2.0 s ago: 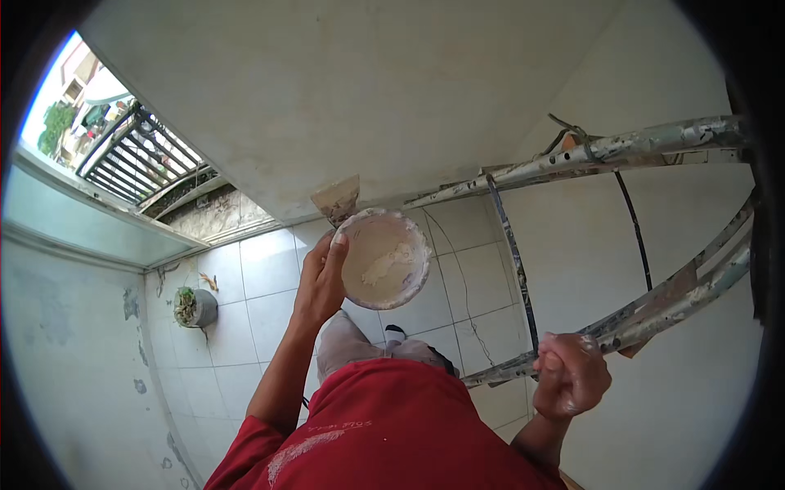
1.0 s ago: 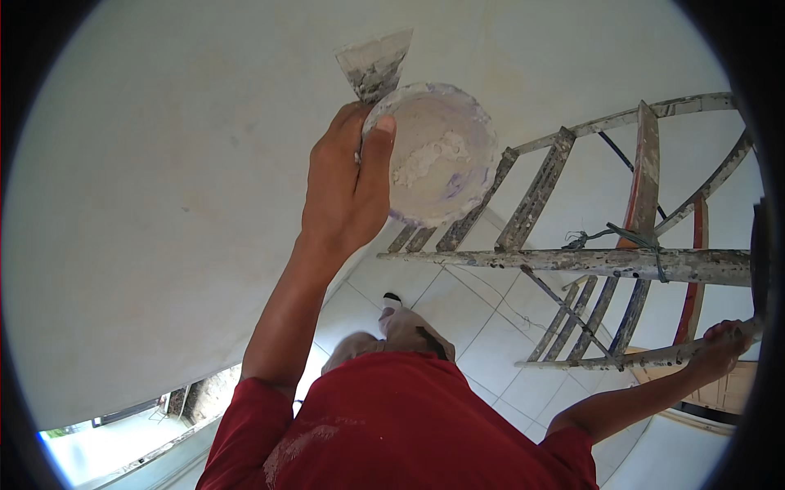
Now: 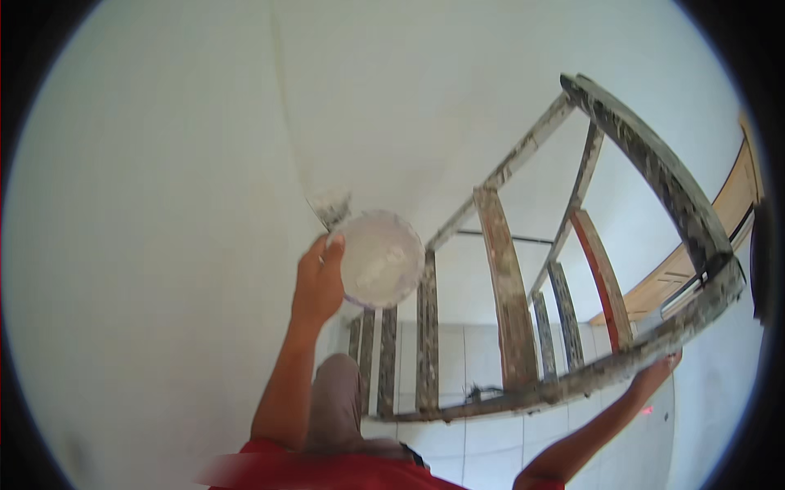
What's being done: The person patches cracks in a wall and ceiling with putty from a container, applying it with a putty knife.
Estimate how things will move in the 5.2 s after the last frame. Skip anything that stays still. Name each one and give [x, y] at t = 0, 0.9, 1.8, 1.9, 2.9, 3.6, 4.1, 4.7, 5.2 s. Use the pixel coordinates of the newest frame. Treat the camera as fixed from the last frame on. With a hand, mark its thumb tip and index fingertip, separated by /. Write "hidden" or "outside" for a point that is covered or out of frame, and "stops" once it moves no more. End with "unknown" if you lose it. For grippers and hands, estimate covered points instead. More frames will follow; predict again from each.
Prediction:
round putty container: [378, 258] [400, 118] [414, 129] [413, 119] [413, 125] [386, 80] [293, 48] [244, 55] outside
putty knife: [331, 212] [388, 85] [403, 83] [403, 77] [401, 87] [383, 63] [299, 32] [238, 43] outside
left hand: [337, 235]/[348, 240] [372, 90]/[385, 109] [387, 86]/[379, 104] [392, 75]/[381, 97] [396, 81]/[390, 121] [368, 59]/[364, 102] [286, 24]/[283, 67] [226, 37]/[236, 70] outside

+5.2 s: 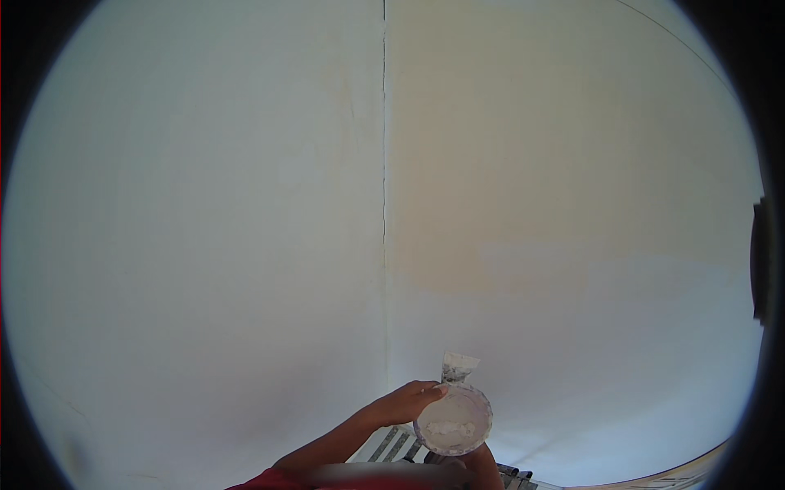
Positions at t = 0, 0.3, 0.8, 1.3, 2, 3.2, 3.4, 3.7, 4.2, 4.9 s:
round putty container: [454, 419] [438, 408] [399, 412] [397, 414] [398, 418] [393, 419] [395, 419] [399, 422] stops
putty knife: [457, 370] [446, 357] [431, 327] [366, 239] [399, 206] [402, 186] [403, 179] [402, 161] [397, 106] [446, 203]
left hand: [447, 389]/[452, 397] [426, 382]/[434, 384] [384, 398]/[388, 395] [383, 399]/[390, 396] [381, 402]/[388, 399] [379, 405]/[382, 401] [380, 405]/[385, 402] [381, 408]/[393, 407] [381, 411]/[399, 409] [374, 414]/[401, 409]
right hand: [463, 414]/[454, 402] [467, 393]/[464, 380] [454, 336]/[457, 333] [368, 228]/[387, 218] [432, 216]/[439, 206] [444, 186]/[445, 175] [447, 182]/[448, 170] [438, 163]/[443, 156] [420, 100]/[435, 94] [477, 259]/[476, 241]

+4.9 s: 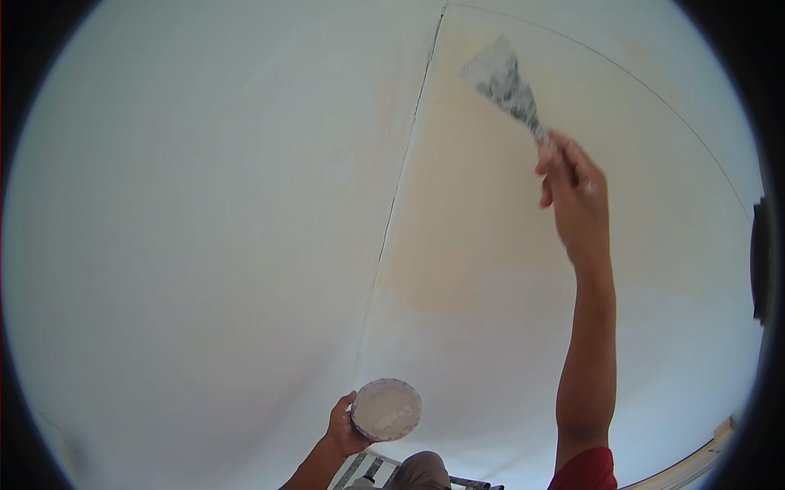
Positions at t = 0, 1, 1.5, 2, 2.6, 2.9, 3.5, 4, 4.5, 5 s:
putty knife: [512, 93] [367, 366] [356, 373] [355, 375] [354, 378] stops
left hand: [353, 391]/[385, 391] [340, 387]/[382, 387] [336, 389]/[377, 388] [346, 388]/[381, 388] stops
right hand: [540, 152]/[533, 146] [407, 402]/[398, 397] [435, 406]/[425, 391] [421, 437]/[401, 409] [415, 439]/[394, 425] [412, 439]/[392, 426] [487, 190]/[467, 154] [450, 2]/outside [444, 0]/outside [447, 1]/outside

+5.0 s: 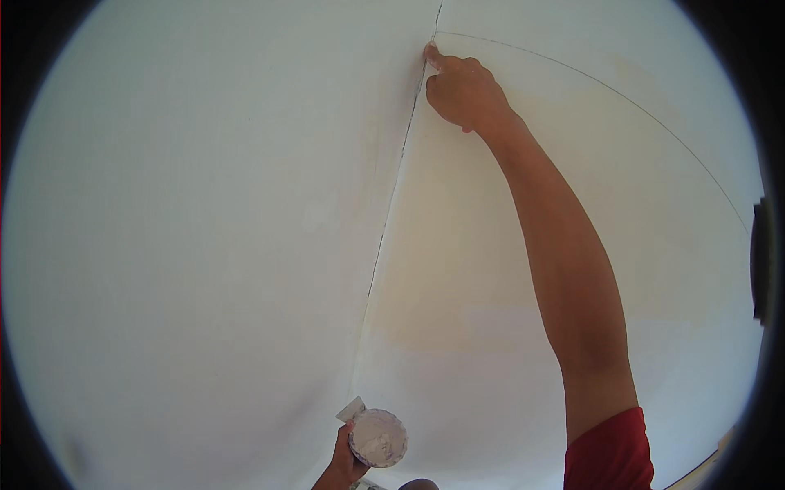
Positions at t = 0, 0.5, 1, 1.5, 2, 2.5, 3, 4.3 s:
round putty container: [378, 439] [379, 438] [380, 434] [373, 407] [370, 414] [366, 423] [369, 430] hidden
putty knife: [353, 410] [354, 410] [355, 405] [355, 395] [382, 349] [421, 276] [437, 142] [454, 147]
left hand: [350, 420]/[378, 417] [349, 419]/[380, 417] [348, 415]/[379, 414] [338, 410]/[366, 404] [345, 404]/[372, 397] [324, 411]/[363, 403] [333, 415]/[368, 411] unknown
right hand: [443, 84]/[432, 56] [428, 123]/[420, 94] [415, 158]/[410, 132] [398, 385]/[388, 378] [399, 410]/[388, 401] [454, 292]/[452, 283] [463, 135]/[468, 143] [484, 143]/[486, 155]

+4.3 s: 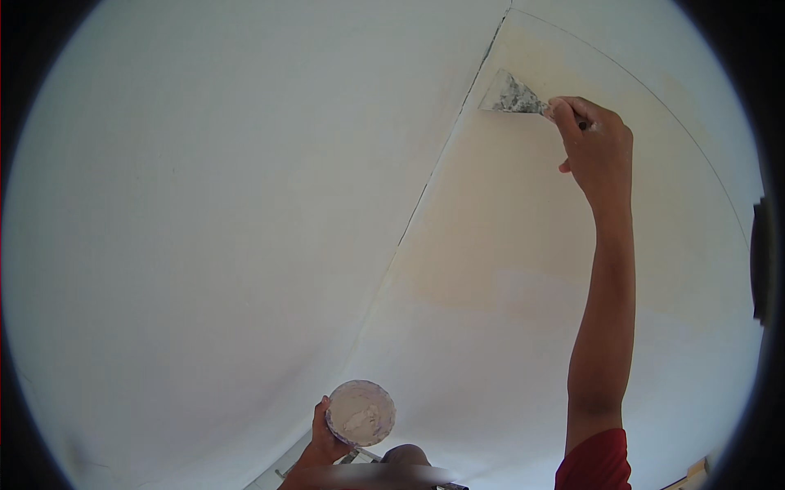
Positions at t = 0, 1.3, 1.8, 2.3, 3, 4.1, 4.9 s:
putty knife: [519, 98] [475, 114] [468, 130] [465, 168] [457, 187] [426, 230] [474, 172]
right hand: [559, 104]/[553, 119] [516, 119]/[518, 143] [502, 143]/[501, 148] [495, 177]/[495, 182] [486, 206]/[484, 203] [448, 251]/[450, 243] [493, 187]/[492, 193]

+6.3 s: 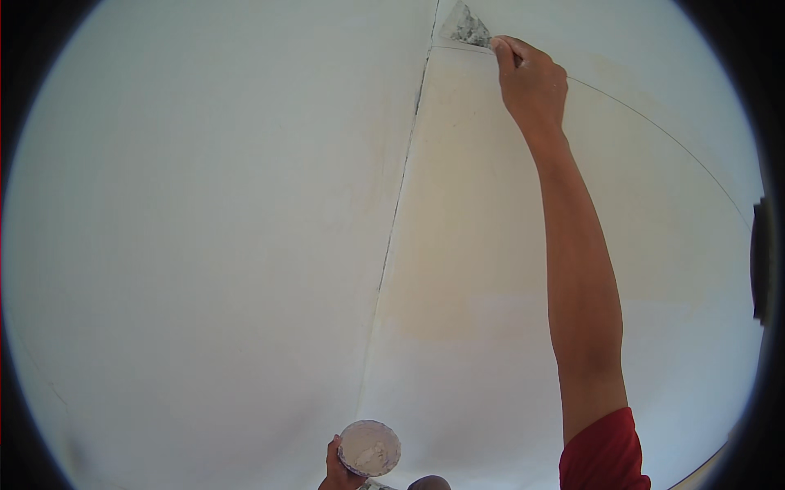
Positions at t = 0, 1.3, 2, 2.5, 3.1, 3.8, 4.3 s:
putty knife: [472, 31] [427, 170] [408, 243] [412, 238] [423, 240] [441, 107] [406, 192]
right hand: [499, 46]/[498, 47] [449, 201]/[454, 186] [428, 272]/[432, 255] [433, 264]/[433, 245] [438, 280]/[440, 262] [432, 165]/[450, 126] [379, 255]/[407, 218]

